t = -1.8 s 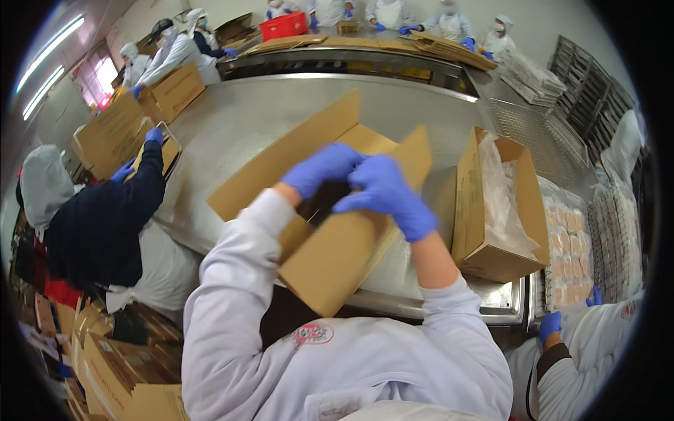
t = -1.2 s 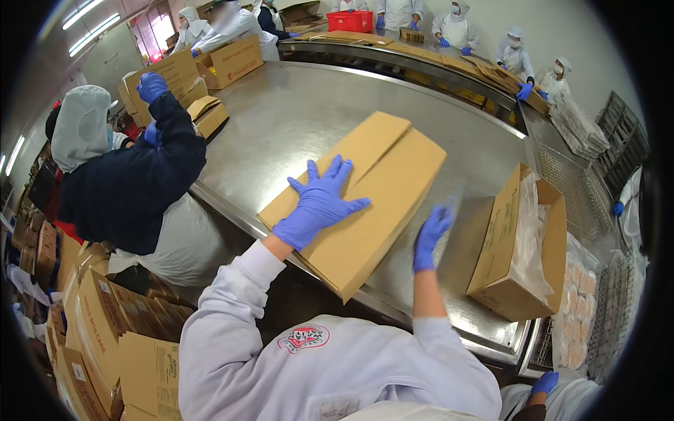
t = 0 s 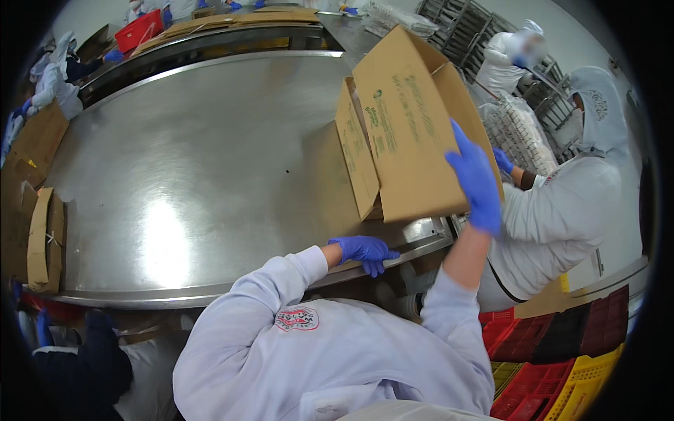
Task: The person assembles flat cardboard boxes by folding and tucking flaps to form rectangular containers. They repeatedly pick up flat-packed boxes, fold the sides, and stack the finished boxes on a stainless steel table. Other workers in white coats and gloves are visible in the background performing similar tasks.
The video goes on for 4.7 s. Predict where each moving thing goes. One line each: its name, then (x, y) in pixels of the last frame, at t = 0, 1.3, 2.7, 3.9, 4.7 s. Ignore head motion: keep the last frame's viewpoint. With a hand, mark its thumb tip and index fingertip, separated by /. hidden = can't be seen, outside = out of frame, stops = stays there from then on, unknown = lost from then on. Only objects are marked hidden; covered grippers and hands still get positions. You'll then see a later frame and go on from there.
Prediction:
left hand: (399, 253)/(385, 266) (165, 366)/(135, 379) unknown
right hand: (450, 156)/(449, 126) (399, 107)/(402, 71) (395, 141)/(412, 111) (270, 231)/(282, 171) (264, 230)/(275, 179)

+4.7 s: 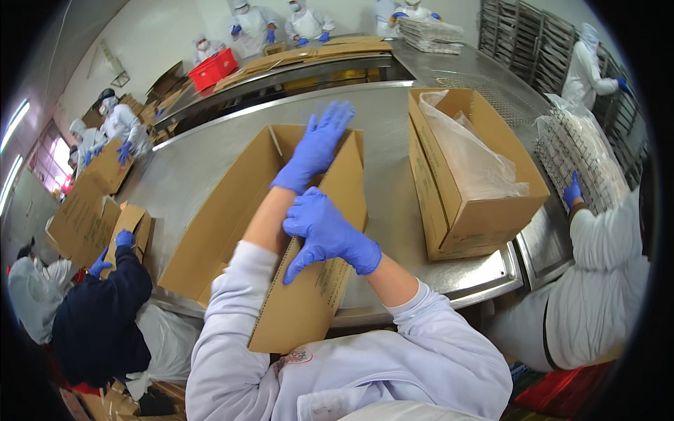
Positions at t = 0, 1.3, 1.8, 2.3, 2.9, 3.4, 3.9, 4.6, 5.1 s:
brown cardboard box with green print: (279, 232) (237, 222) (565, 185) (486, 149) (471, 139) (474, 120) (467, 122) (485, 137) (486, 143)
brown cardboard box with green print: hidden hidden hidden hidden hidden outside outside (100, 322) (105, 88)
small black cloth-like item: (150, 409) (150, 409) (150, 409) (150, 409) (150, 409) (126, 392) (148, 403) (148, 403) hidden
left hand: (340, 146)/(351, 111) (190, 264)/(216, 246) (505, 223)/(525, 227) (386, 270)/(399, 279) (466, 218)/(459, 167) (126, 394)/(112, 393) outside unknown
right hand: (293, 281)/(308, 235) (302, 291)/(318, 210) (594, 335)/(629, 256) (472, 135)/(462, 100) (472, 150)/(473, 125) (487, 138)/(492, 123) (473, 142)/(480, 123) (471, 149)/(471, 135) (458, 147)/(455, 130)

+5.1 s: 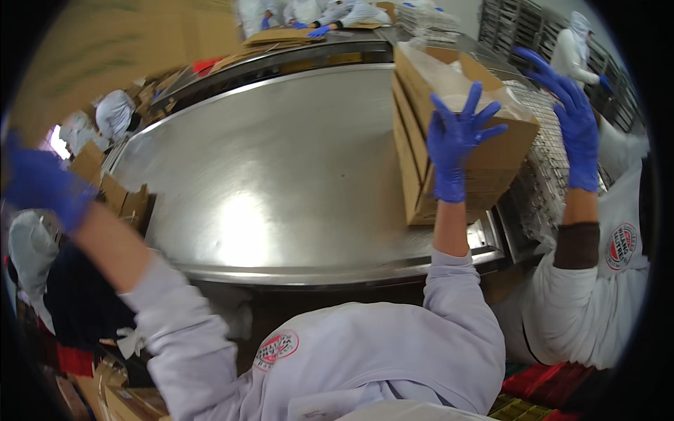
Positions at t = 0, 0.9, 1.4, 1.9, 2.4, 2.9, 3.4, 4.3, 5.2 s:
brown cardboard box with green print: (126, 53) (268, 214) (290, 173) (286, 166) (285, 181) (301, 185) (357, 126) (513, 75) (411, 40)
strapped bundle of flat boxes: hidden hidden hidden hidden (149, 57) (149, 57) (149, 57) (149, 57) (221, 153)
left hand: (78, 140)/(67, 139) (265, 233)/(282, 213) (271, 202)/(272, 203) (356, 120)/(376, 98) (224, 117)/(218, 112) (299, 137)/(281, 124) (292, 146)/(319, 138) (486, 146)/(491, 159) (198, 179)/(210, 181)
right hand: (434, 110)/(431, 95) (288, 211)/(292, 170) (328, 160)/(338, 172) (307, 211)/(333, 177) (264, 177)/(280, 165) (344, 168)/(357, 146) (483, 132)/(477, 102) (583, 145)/(597, 101) (277, 112)/(291, 89)

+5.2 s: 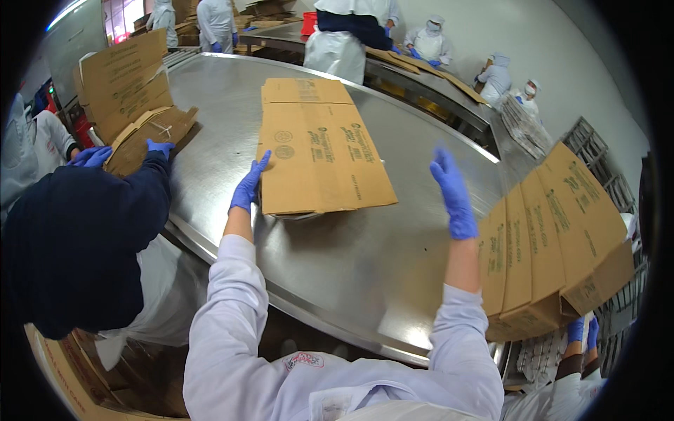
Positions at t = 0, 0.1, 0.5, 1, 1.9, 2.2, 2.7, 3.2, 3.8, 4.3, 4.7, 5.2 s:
strapped bundle of flat boxes: (321, 153) (316, 149) (318, 150) (324, 242) (272, 293) outside hidden hidden hidden hidden hidden hidden
brown cardboard box with green print: hidden hidden hidden hidden hidden hidden hidden hidden hidden (402, 277) (423, 264) (425, 230)
left hand: (264, 154)/(270, 161) (261, 155)/(266, 162) (263, 159)/(273, 163) (230, 216)/(247, 223) outside/(68, 167) unknown
right hand: (427, 166)/(441, 144) (390, 164)/(399, 157) (363, 160)/(353, 163) (395, 210)/(382, 218) (360, 153)/(325, 145) (64, 215)/(48, 205) unknown

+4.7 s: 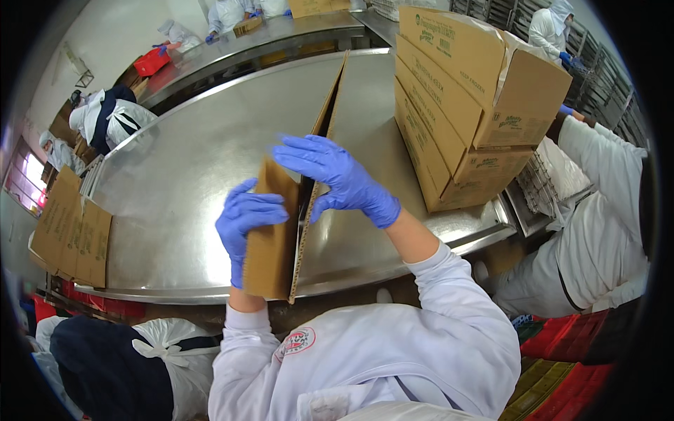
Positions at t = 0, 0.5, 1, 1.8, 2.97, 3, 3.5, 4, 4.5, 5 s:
brown cardboard box with green print: (437, 153) (437, 153) (437, 153) (437, 153) (437, 153) (437, 153) (437, 153) (437, 153) (437, 153) (419, 104)
brown cardboard box with plastic liner: (432, 179) (432, 179) (432, 179) (432, 179) (432, 179) (432, 179) (432, 179) (432, 179) (432, 179) (407, 126)
brown cardboard box with green print: (453, 126) (453, 126) (453, 126) (453, 126) (453, 126) (453, 126) (453, 126) (453, 126) (453, 126) (444, 100)
brown cardboard box with green print: (484, 79) (484, 79) (484, 79) (484, 79) (484, 79) (484, 79) (484, 79) (484, 79) (484, 79) (470, 59)
brown cardboard box with green print: (300, 195) (298, 165) (320, 159) (285, 164) (540, 88) (581, 82) (505, 26) (491, 4) outside outside
left hand: (277, 214)/(279, 214) (302, 178)/(266, 200) (358, 182)/(323, 179) (318, 88)/(329, 64) (381, 82)/(365, 45) (437, 46)/(409, 8) (532, 151)/(525, 137) (522, 95)/(482, 26) (512, 88)/(473, 27) (472, 176)/(445, 114)
right hand: (301, 218)/(281, 164) (339, 193)/(340, 157) (365, 168)/(376, 144) (335, 192)/(345, 157) unknown

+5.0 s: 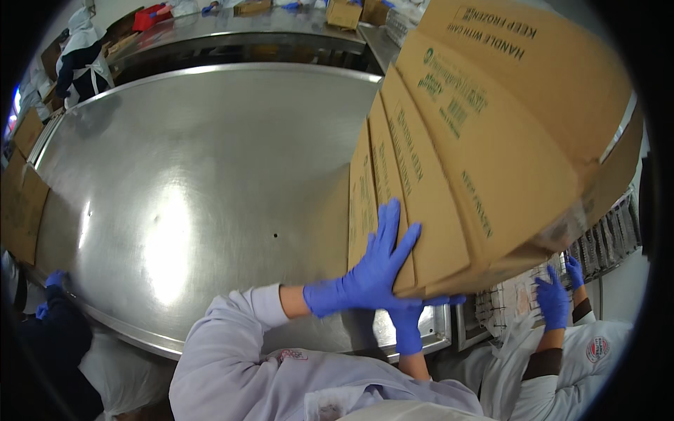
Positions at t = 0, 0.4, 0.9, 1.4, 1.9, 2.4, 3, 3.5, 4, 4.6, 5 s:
brown cardboard box with green print: (388, 179) (402, 130) (381, 108) stops
brown cardboard box with plastic liner: (362, 200) (390, 160) (372, 128) stops
brown cardboard box with green print: (423, 189) (415, 94) (394, 90) stops
brown cardboard box with green print: (484, 147) (441, 46) (413, 57) stops
brown cardboard box with green print: (548, 74) (471, 6) (470, 52) stops
brown cardboard box with green print: hidden hidden hidden hidden hidden hidden (127, 379) (234, 412) (266, 270) (272, 273) (304, 275)
left hand: (420, 299)/(415, 219) (224, 181)/(186, 137) unknown
right hand: (358, 305)/(399, 287) (364, 171)/(414, 139) (308, 135)/(331, 111) (215, 119)/(228, 90) (226, 133)/(229, 111) (239, 140)/(239, 115) (254, 358)/(176, 312) (234, 371)/(208, 302) (330, 319)/(349, 288) (251, 281)/(284, 260) (303, 312)/(306, 304)

